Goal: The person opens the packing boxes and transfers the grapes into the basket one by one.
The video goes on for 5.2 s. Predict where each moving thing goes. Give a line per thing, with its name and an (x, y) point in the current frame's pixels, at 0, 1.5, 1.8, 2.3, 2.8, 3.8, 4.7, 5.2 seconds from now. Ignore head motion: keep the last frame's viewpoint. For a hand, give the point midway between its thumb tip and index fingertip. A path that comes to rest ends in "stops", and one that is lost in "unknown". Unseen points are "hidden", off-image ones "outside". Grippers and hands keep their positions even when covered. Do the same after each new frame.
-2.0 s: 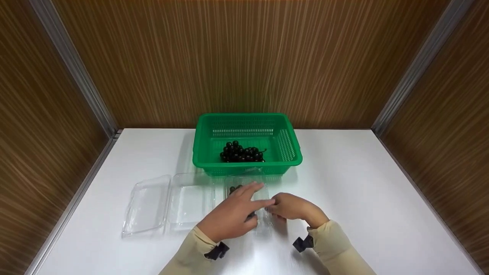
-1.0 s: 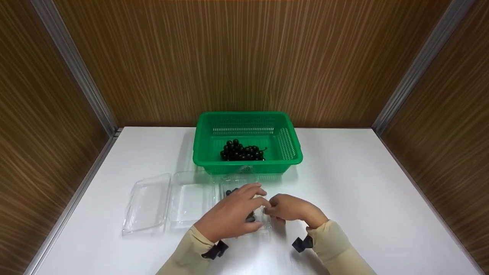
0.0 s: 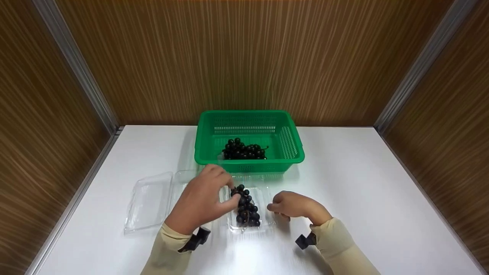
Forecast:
clear plastic clamshell box: (170, 200) (163, 200) (158, 200) (153, 199) stops
left hand: (238, 191) (218, 191) (216, 191) (222, 189) (229, 187) (231, 198) (237, 206) (239, 208)
right hand: (278, 210) (280, 210) (280, 210) (280, 203) (272, 189) (257, 196) (259, 207) (258, 208)

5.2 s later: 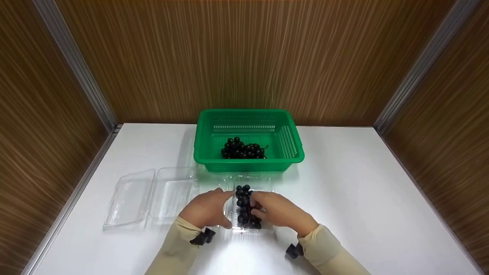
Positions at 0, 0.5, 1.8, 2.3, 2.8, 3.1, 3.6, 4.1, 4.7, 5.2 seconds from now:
bunch of dark grapes: (247, 206) (247, 206) (250, 207) (249, 205) (250, 207) (249, 206) (249, 205) (250, 202) (251, 199) (252, 195)
right hand: (257, 208) (260, 211) (262, 212) (262, 209) (264, 211) (263, 210) (262, 208) (263, 203) (264, 198) (264, 193)

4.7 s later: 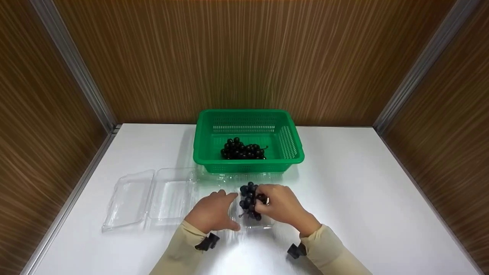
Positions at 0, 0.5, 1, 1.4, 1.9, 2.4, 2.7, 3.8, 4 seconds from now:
bunch of dark grapes: (251, 200) (252, 196) (251, 193) (253, 192) (254, 192) (255, 191) (258, 190) (258, 183) (259, 180)
left hand: (242, 210) (243, 208) (243, 210) (241, 201) (242, 190) (244, 183) (244, 179) (245, 169) (244, 165)
right hand: (264, 199) (264, 194) (264, 191) (265, 190) (265, 190) (266, 188) (267, 187) (268, 179) (269, 176)

